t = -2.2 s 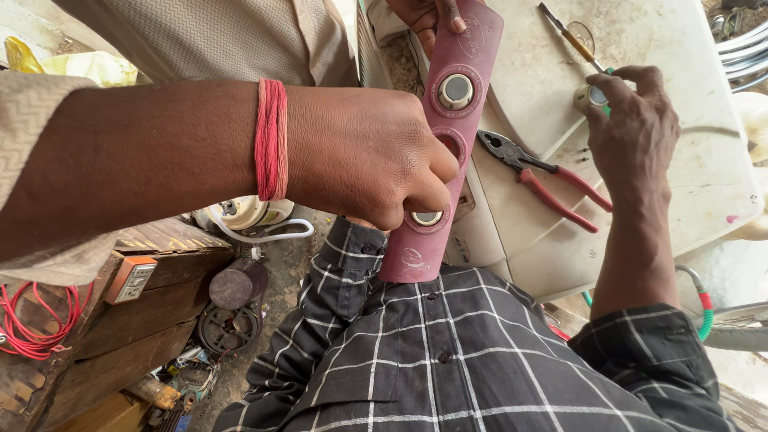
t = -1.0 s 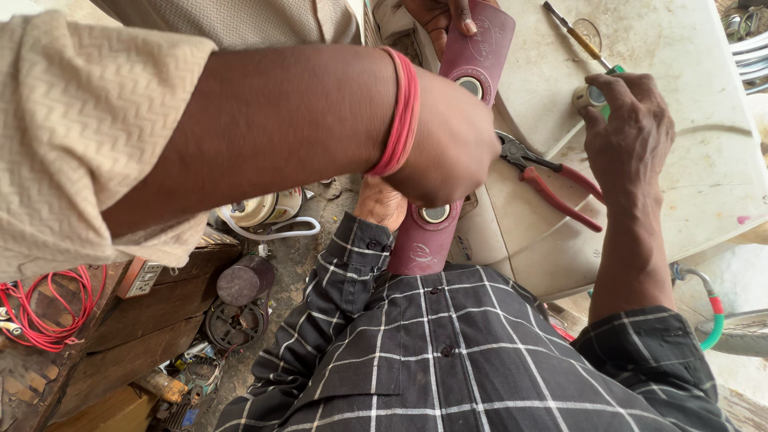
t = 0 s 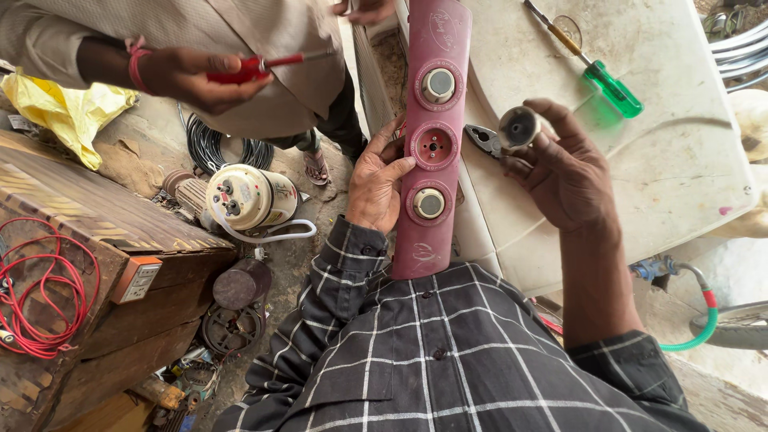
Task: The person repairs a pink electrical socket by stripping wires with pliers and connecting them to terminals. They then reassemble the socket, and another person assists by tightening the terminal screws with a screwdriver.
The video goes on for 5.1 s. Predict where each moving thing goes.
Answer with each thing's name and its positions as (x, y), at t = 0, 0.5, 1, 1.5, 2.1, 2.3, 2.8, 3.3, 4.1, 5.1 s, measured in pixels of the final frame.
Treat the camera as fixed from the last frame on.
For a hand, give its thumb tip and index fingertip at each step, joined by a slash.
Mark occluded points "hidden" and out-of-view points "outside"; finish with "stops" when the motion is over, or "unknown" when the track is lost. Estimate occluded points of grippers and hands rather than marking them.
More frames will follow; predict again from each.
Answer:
cream and silver knob: (520, 127) (485, 136) (470, 138) (447, 142) (445, 149) (443, 150) (439, 148) (432, 145) (433, 147) (429, 151)
left hand: (414, 161)/(404, 116) (414, 152)/(398, 110) (422, 153)/(405, 109) (430, 155)/(415, 110) (428, 158)/(412, 118) (428, 159)/(410, 120) (438, 152)/(413, 116) (431, 150)/(401, 105) (423, 152)/(384, 100) (407, 137)/(391, 100)
right hand: (544, 136)/(531, 105) (516, 137)/(492, 119) (478, 137)/(469, 117) (449, 150)/(442, 128) (440, 160)/(441, 139) (436, 162)/(444, 139) (434, 165)/(447, 142) (451, 141)/(466, 95) (438, 146)/(463, 89) (419, 178)/(419, 118)

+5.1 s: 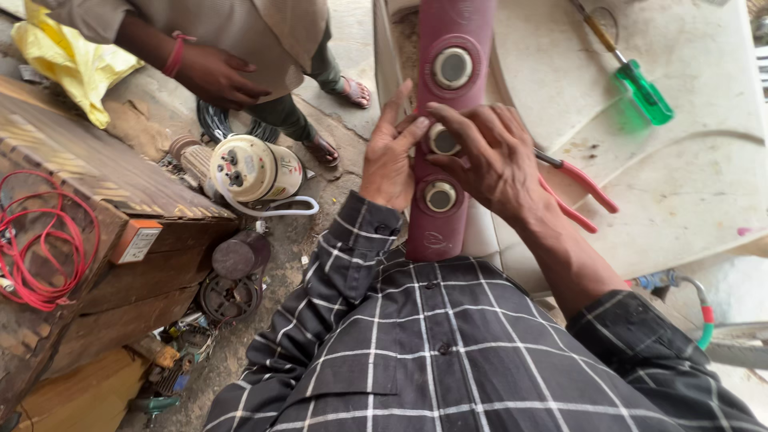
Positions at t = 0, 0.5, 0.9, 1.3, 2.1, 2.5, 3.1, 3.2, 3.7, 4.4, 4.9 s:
pink control panel: (448, 125) (418, 123) (376, 136) (377, 138) (395, 144) (407, 135) (414, 130) (416, 129) (413, 122) stops
cream and silver knob: (444, 138) (414, 133) (367, 151) hidden hidden hidden hidden hidden hidden hidden hidden
bunch of thin coloured wires: hidden hidden (428, 133) (428, 133) (444, 128) (448, 128) (451, 126) (453, 125) (461, 115) (463, 111) (445, 116)
left hand: (422, 122)/(408, 82) (389, 115)/(388, 83) (361, 116)/(380, 95) (361, 128)/(383, 103) (379, 131)/(399, 111) (379, 123)/(394, 114) (392, 124)/(396, 105) (393, 122)/(389, 104) (478, 114)/(446, 54) (472, 111)/(425, 49) (468, 121)/(422, 45)
right hand: (431, 165)/(436, 103) (460, 138)/(451, 92) (500, 151)/(494, 112) (497, 119)/(486, 99) (462, 111)/(469, 102) (467, 116)/(480, 112) (472, 105)/(484, 105) (473, 104)/(486, 105) (472, 104)/(492, 102) (478, 103)/(476, 93) (465, 103)/(463, 98)

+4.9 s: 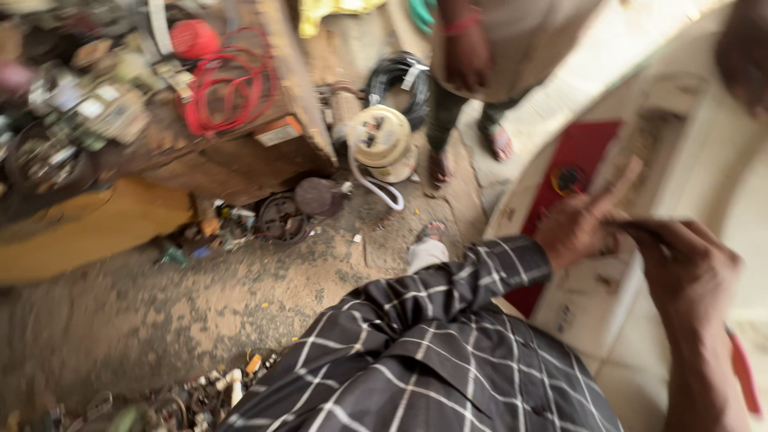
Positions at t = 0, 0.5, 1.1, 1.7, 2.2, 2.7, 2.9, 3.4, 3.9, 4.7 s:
pink control panel: (559, 210) (559, 210) (559, 210) (543, 211) (541, 209) (547, 217) stops
bunch of thin coloured wires: (617, 228) (616, 221) (597, 227) stops
reddish power cord: hidden hidden hidden hidden hidden hidden hidden outside (595, 429) (509, 353)
left hand: (619, 241)/(630, 163) (628, 229)/(632, 170) (476, 229)/(476, 207) (520, 228)/(521, 212) (511, 218)/(511, 206) (477, 233)/(487, 229) (446, 236)/(455, 236) (417, 246)/(430, 242) (501, 398)/(515, 390) (470, 339)/(470, 331)
right hand: (633, 227)/(634, 222) (640, 221)/(643, 214) (640, 212)/(641, 204) (695, 314)/(700, 308) (527, 326)/(526, 312) (510, 409)/(531, 409) (536, 388)/(562, 390) outside/(572, 428) outside/(587, 415) (466, 352)/(473, 326)

